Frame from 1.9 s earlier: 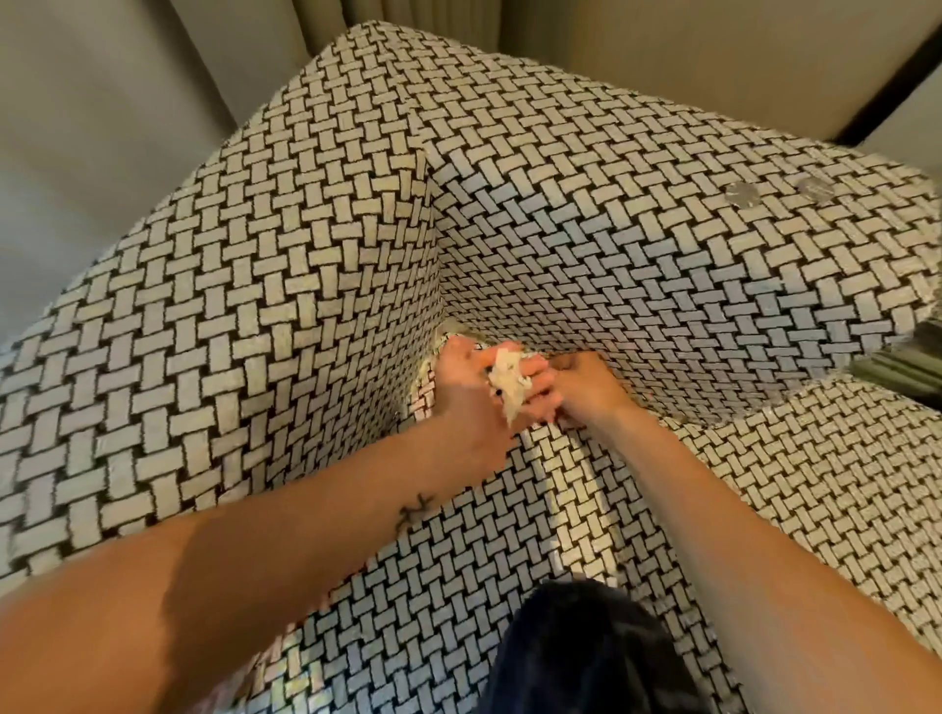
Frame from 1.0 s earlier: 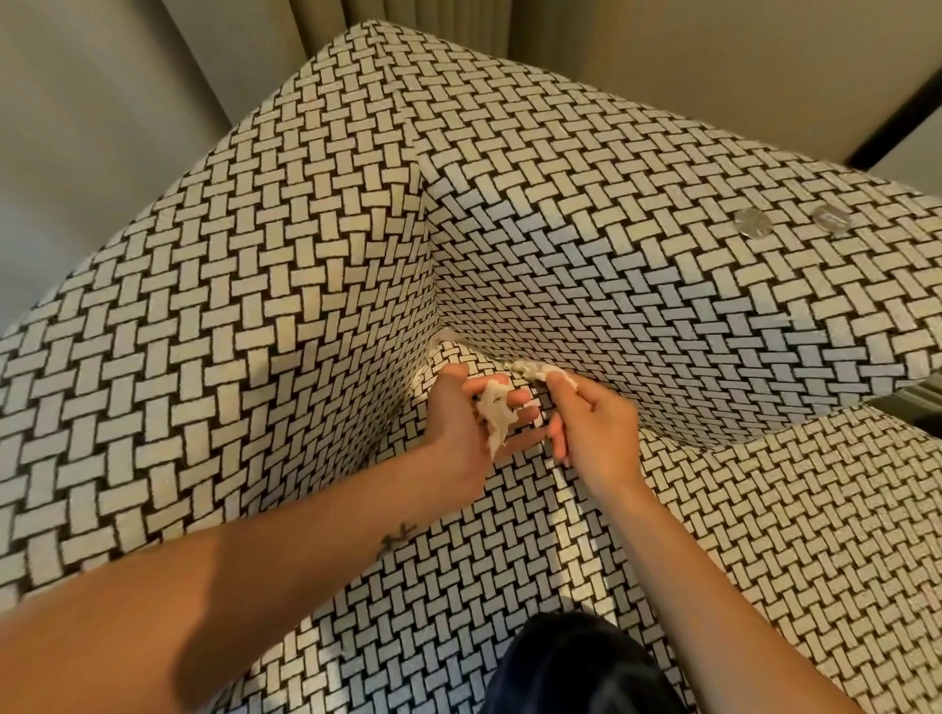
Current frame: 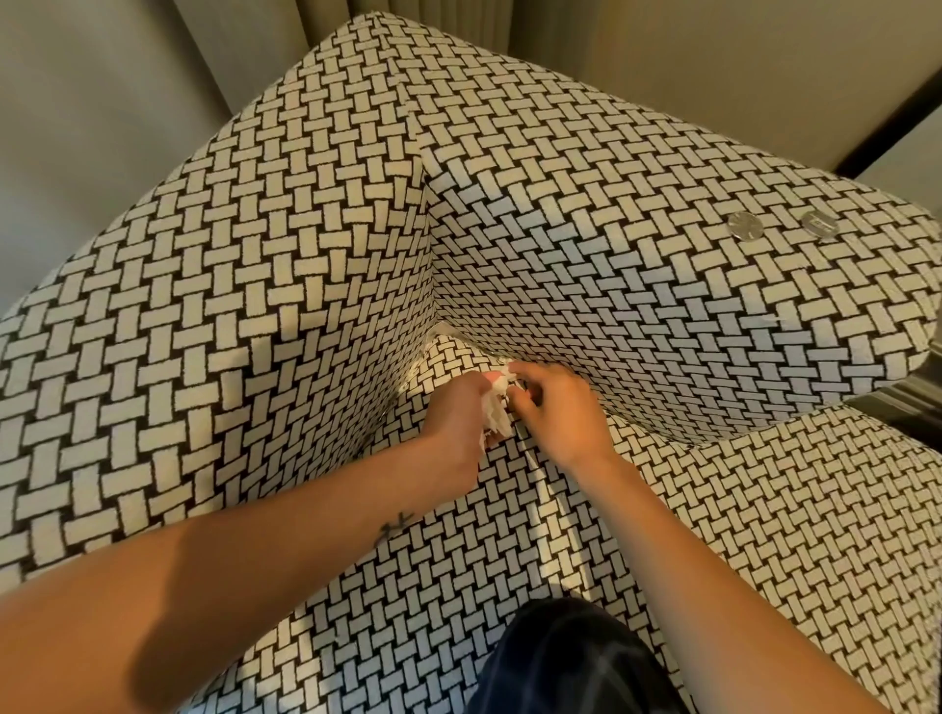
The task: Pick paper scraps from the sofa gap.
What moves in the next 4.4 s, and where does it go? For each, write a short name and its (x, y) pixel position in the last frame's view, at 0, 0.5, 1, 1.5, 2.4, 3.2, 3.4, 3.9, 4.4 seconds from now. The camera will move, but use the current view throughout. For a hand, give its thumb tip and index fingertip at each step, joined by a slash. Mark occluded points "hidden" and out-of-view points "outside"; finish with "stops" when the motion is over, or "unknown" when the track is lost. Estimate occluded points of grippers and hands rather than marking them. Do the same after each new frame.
wad of crumpled white tissue scraps: (496, 405) (494, 394) (489, 393) (485, 404) (472, 394) (492, 410) (491, 406) (459, 380) (456, 377)
left hand: (487, 393)/(506, 398) (480, 386)/(489, 367) (483, 395)/(495, 371) (475, 384)/(495, 366) (437, 352)/(491, 364) (490, 365)/(515, 386) (494, 386)/(509, 379) (476, 363)/(480, 369) (470, 361)/(482, 368)
right hand: (516, 382)/(514, 353) (502, 384)/(487, 380) (509, 379)/(511, 374) (506, 377)/(509, 393) (500, 363)/(505, 379) (503, 401)/(486, 374) (508, 404)/(493, 367) (508, 376)/(493, 375) (499, 360)/(490, 350)

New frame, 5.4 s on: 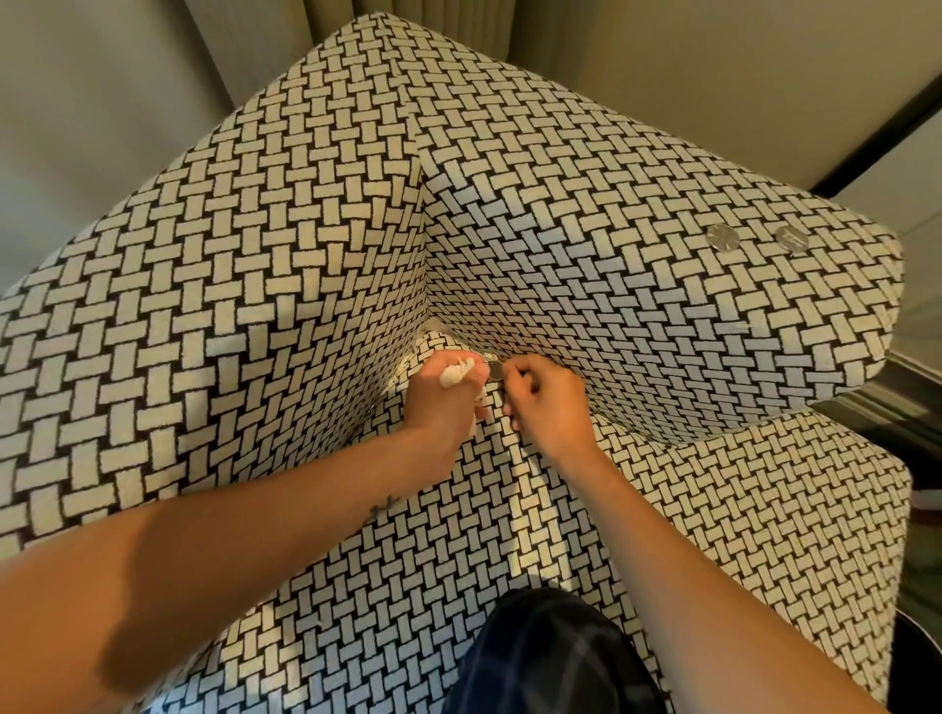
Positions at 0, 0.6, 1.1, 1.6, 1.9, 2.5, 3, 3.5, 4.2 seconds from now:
wad of crumpled white tissue scraps: (458, 374) (571, 434) (675, 393) (691, 374) (592, 396) (489, 422) (467, 409) (461, 402) (461, 402)
silver coin: (495, 369) (619, 374) (801, 272) (771, 255) stops
left hand: (482, 363)/(484, 358) (596, 376)/(601, 379) (699, 362)/(689, 365) (713, 351)/(723, 342) (616, 384)/(623, 371) (497, 411)/(508, 401) (442, 365)/(466, 385) (432, 361)/(473, 381) (428, 357)/(474, 378)
right hand: (509, 368)/(497, 372) (644, 381)/(629, 384) (860, 286)/(822, 299) (821, 259)/(793, 291) (674, 369)/(657, 375) (539, 399)/(530, 384) (498, 375)/(489, 389) (483, 363)/(487, 371) (489, 363)/(489, 365)

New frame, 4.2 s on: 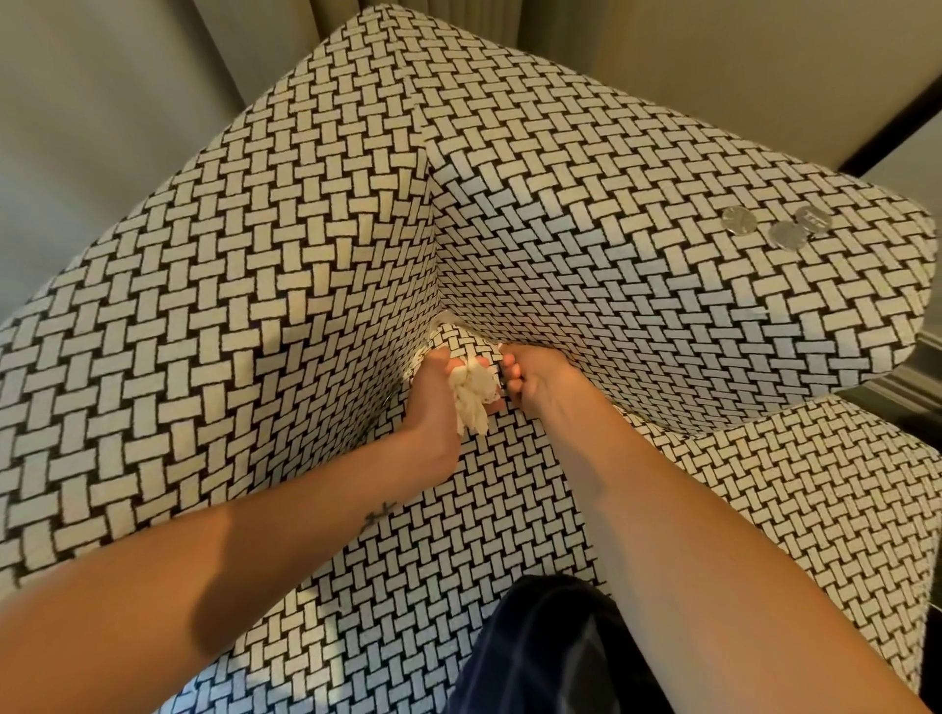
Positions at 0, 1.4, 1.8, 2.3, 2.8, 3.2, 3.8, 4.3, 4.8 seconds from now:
left hand: (440, 349)/(486, 370) (452, 359)/(491, 378) (453, 359)/(490, 379) (466, 360)/(491, 377) (470, 375)/(486, 363) (461, 377)/(478, 366) (462, 365)/(482, 369) stops
right hand: (501, 355)/(501, 357) (491, 343)/(496, 364) (506, 354)/(498, 355) (512, 379)/(496, 368) (509, 370)/(506, 346) (483, 340)/(490, 371) (507, 348)/(503, 380) (497, 342)/(492, 374) (502, 345)/(495, 377)

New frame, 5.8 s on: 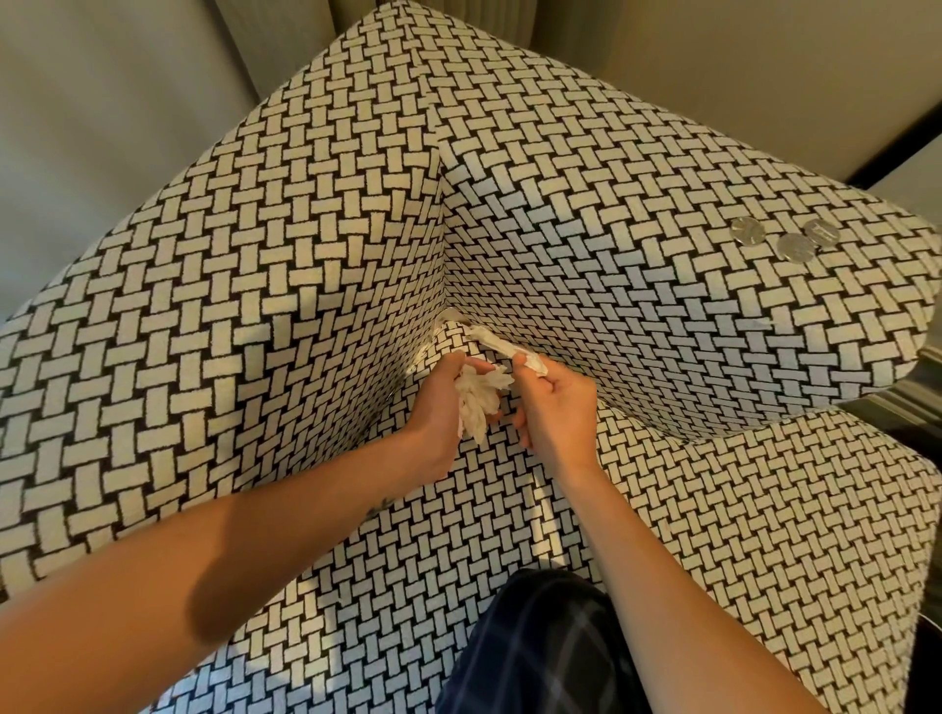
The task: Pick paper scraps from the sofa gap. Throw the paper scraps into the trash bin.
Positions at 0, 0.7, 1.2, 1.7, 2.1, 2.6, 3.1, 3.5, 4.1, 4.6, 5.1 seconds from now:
wad of crumpled white tissue scraps: (477, 399) (508, 388) (536, 414) (699, 482) (871, 570) (882, 644) (845, 655) (845, 655) (845, 655) hidden hidden
left hand: (466, 358)/(492, 377) (504, 385)/(518, 379) (599, 435)/(594, 422) (812, 532)/(820, 545) outside outside outside outside (753, 495)/(786, 529) (486, 387)/(527, 418) (433, 358)/(477, 384)
right hand: (520, 359)/(504, 367) (501, 390)/(510, 421) (597, 436)/(582, 426) (865, 580)/(858, 553) outside outside outside outside (862, 601)/(804, 554) (582, 448)/(546, 419) (467, 334)/(460, 292)

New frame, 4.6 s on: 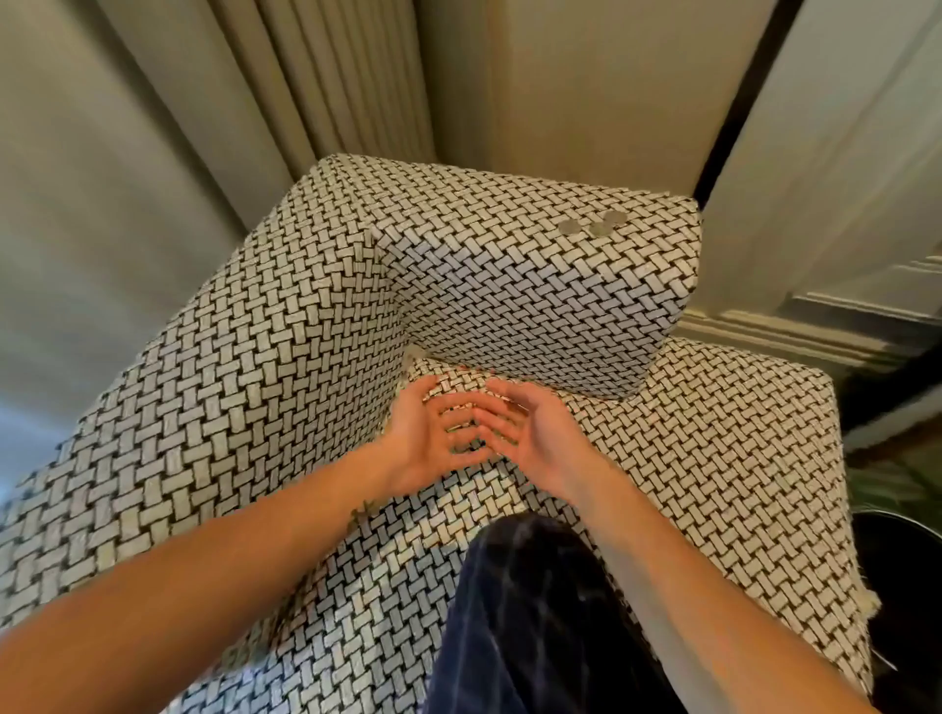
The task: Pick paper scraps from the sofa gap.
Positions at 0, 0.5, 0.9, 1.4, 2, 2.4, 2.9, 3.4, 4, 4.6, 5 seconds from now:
white printed paper tag: (415, 353) (415, 353) (418, 359) (424, 369) (413, 384) stops
left hand: (434, 375)/(475, 397) (400, 377)/(439, 391) (393, 380)/(441, 396) (395, 376)/(454, 395) (389, 375)/(441, 391) (385, 379)/(435, 391) (385, 378)/(432, 392) (390, 378)/(450, 399) (398, 386)/(461, 411) (393, 388)/(462, 409) (379, 420)/(434, 420)
right hand: (501, 389)/(482, 386) (423, 356)/(413, 329) (412, 351)/(410, 352) (458, 389)/(448, 383) (436, 369)/(414, 359) (406, 378)/(408, 351) (392, 387)/(416, 380) (401, 388)/(412, 387) (389, 391)/(403, 370) (393, 390)/(398, 390) (395, 387)/(404, 383)

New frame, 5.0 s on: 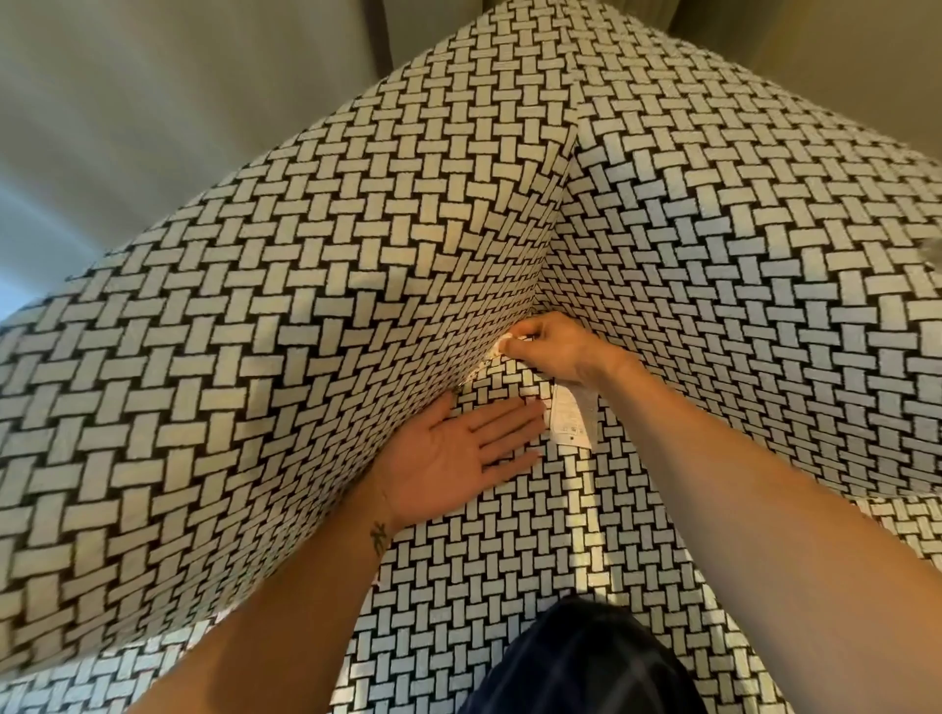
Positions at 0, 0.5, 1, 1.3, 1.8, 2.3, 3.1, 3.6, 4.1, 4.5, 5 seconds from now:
small twisted white tissue scrap: (503, 346) (501, 343) (510, 339) (518, 337) (517, 345) (528, 343) (480, 442) (493, 450) (487, 447) stops
right hand: (496, 348)/(504, 343) (494, 342)/(496, 347) (509, 340)/(503, 342) (514, 338)/(508, 334) (512, 358)/(507, 370) (511, 351)/(504, 339) (540, 366)/(523, 358) (504, 350)/(523, 318) (479, 350)/(515, 351) (483, 357)/(496, 352) (489, 358)/(501, 367)

